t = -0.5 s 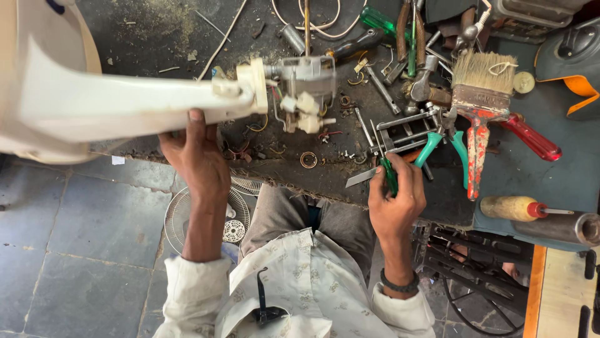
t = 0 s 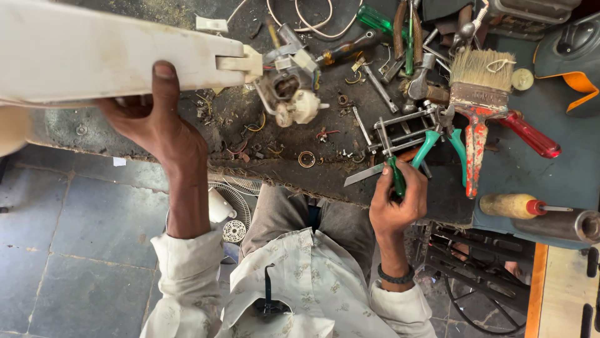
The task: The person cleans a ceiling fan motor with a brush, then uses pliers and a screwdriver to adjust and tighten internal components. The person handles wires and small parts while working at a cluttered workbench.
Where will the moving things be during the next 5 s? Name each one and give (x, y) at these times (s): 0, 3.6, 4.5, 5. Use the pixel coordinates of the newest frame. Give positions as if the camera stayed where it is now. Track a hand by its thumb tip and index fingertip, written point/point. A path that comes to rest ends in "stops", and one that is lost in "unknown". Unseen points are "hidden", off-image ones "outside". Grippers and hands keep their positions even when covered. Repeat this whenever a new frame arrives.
white fan body with exposed motor: (117, 58) (312, 32) outside outside
small green screwdriver: (392, 163) hidden hidden (372, 131)
left hand: (165, 73)/(96, 62) (351, 50)/(344, 27) (346, 8)/outside (311, 9)/outside
right hand: (390, 168)/(400, 161) (335, 87)/(317, 115) (353, 109)/(337, 128) (398, 110)/(404, 91)

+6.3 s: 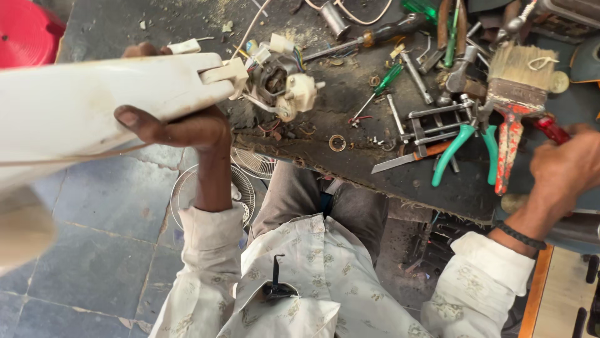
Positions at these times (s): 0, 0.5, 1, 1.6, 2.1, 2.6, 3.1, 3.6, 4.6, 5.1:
white fan body with exposed motor: (98, 108) (101, 170) (153, 134) (218, 143) (251, 151) (263, 149) (264, 152) (279, 153) (273, 153) (269, 155)
long screwdriver with black and amber handle: (362, 41) (362, 41) (362, 41) (362, 41) (362, 41) (362, 41) (362, 41) (362, 41) (362, 41) (394, 56)
red-handled screwdriver: (553, 131) (520, 177) stops
left hand: (120, 103)/(145, 56) (152, 143)/(119, 108) (213, 122)/(201, 74) (252, 125)/(249, 98) (269, 134)/(309, 132) (226, 140)/(244, 135) (351, 111)/(411, 43) (358, 109)/(408, 71) (358, 107)/(400, 65) (356, 107)/(397, 64)
right hand: (552, 155)/(561, 141) (446, 129)/(471, 106) (328, 105)/(358, 72) (361, 102)/(393, 75) (368, 108)/(393, 76) (367, 108)/(395, 77) (370, 106)/(399, 73) (538, 172)/(553, 156) unknown

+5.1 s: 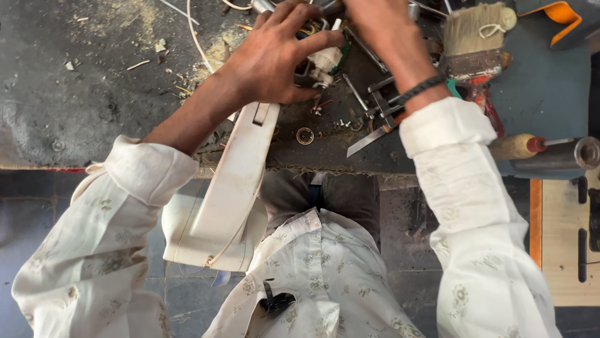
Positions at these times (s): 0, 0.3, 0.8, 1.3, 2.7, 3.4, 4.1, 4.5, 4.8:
long screwdriver with black and amber handle: (354, 20) (377, 30) (434, 56) (318, 172) (306, 173) (311, 179) (306, 179) (299, 174) (299, 174)
left hand: (312, 92)/(339, 38) (313, 94)/(339, 40) (312, 96)/(339, 44) (304, 97)/(328, 44) (313, 98)/(320, 52) (314, 100)/(311, 62) (313, 104)/(308, 69) (310, 106)/(305, 70) (314, 105)/(313, 69)

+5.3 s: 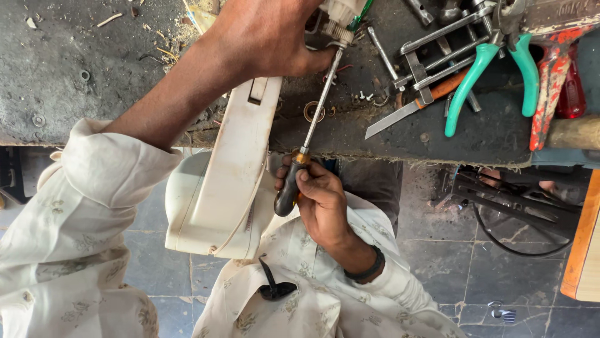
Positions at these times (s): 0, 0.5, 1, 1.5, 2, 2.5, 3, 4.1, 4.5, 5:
left hand: (328, 53)/(324, 5) (311, 61)/(335, 28) (316, 97)/(319, 92) (315, 100)/(326, 92) (314, 96)/(323, 89) (317, 91)/(323, 87) (308, 112)/(314, 102) (313, 111)/(320, 100) (315, 106)/(327, 96) (315, 104)/(324, 96)
right hand: (302, 173)/(289, 163) (294, 168)/(294, 167) (299, 170)/(287, 160) (284, 187)/(285, 171) (279, 189)/(280, 167) (290, 185)/(285, 165) (297, 176)/(287, 169) (295, 182)/(286, 169) (289, 185)/(290, 169) (286, 188)/(288, 170)

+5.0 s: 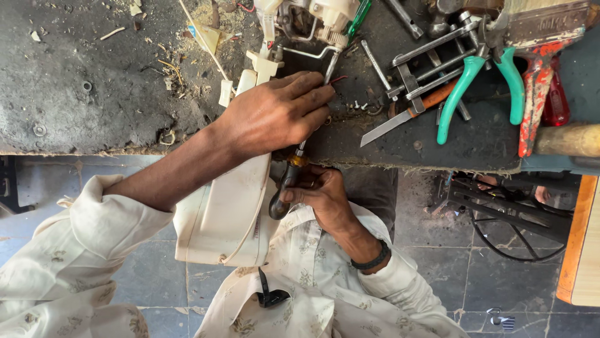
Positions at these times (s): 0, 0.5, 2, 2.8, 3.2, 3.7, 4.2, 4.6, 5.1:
long screwdriver with black and amber handle: (299, 153) (300, 155) (301, 156) (303, 150) (301, 149) (304, 152) (303, 155) (305, 156) (332, 167)
left hand: (309, 112)/(318, 104) (308, 110)/(320, 102) (311, 99)/(319, 90) (300, 138)/(297, 127) (301, 137)/(303, 123) (303, 130)/(308, 119) (303, 130)/(310, 116) (313, 96)/(336, 80) (330, 58)/(330, 45)
right hand: (282, 194)/(285, 177) (289, 198)/(287, 180) (290, 202)/(281, 180) (290, 195)/(286, 182) (281, 194)/(287, 175) (277, 202)/(288, 184) (279, 203)/(287, 181) (282, 198)/(292, 181) (312, 206)/(328, 188)

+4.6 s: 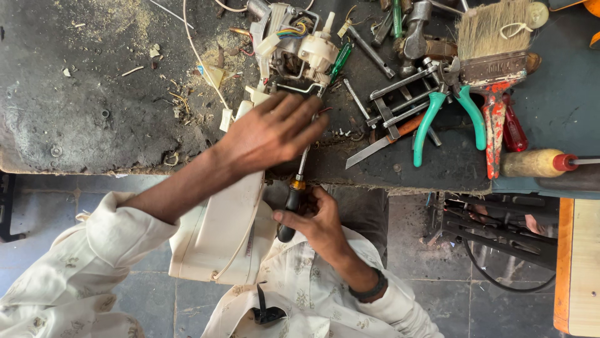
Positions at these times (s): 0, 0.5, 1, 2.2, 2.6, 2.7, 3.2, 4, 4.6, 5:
white fan body with exposed motor: (236, 186) (236, 186) (236, 186) (236, 186) (236, 186) (236, 186) (239, 171) (180, 165) (137, 204) (113, 194)
long screwdriver with black and amber handle: (299, 177) (323, 186) (401, 183) (385, 164) (372, 156) (378, 153) (380, 152) (391, 147) (397, 145) (402, 142)
left hand: (304, 124)/(322, 111) (317, 94)/(317, 84) (313, 93)/(313, 89) outside outside (318, 28)/outside (288, 99)/(248, 50) (239, 84)/(234, 47) (222, 98)/(224, 47) (204, 65)/(192, 19)
right hand: (278, 215)/(287, 201) (305, 222)/(320, 206) (364, 212)/(385, 200) (355, 194)/(370, 178) (349, 188)/(361, 176) (355, 185)/(368, 173) (358, 183)/(370, 174) (369, 179)/(382, 167) (372, 176)/(385, 162) (377, 174)/(390, 163)

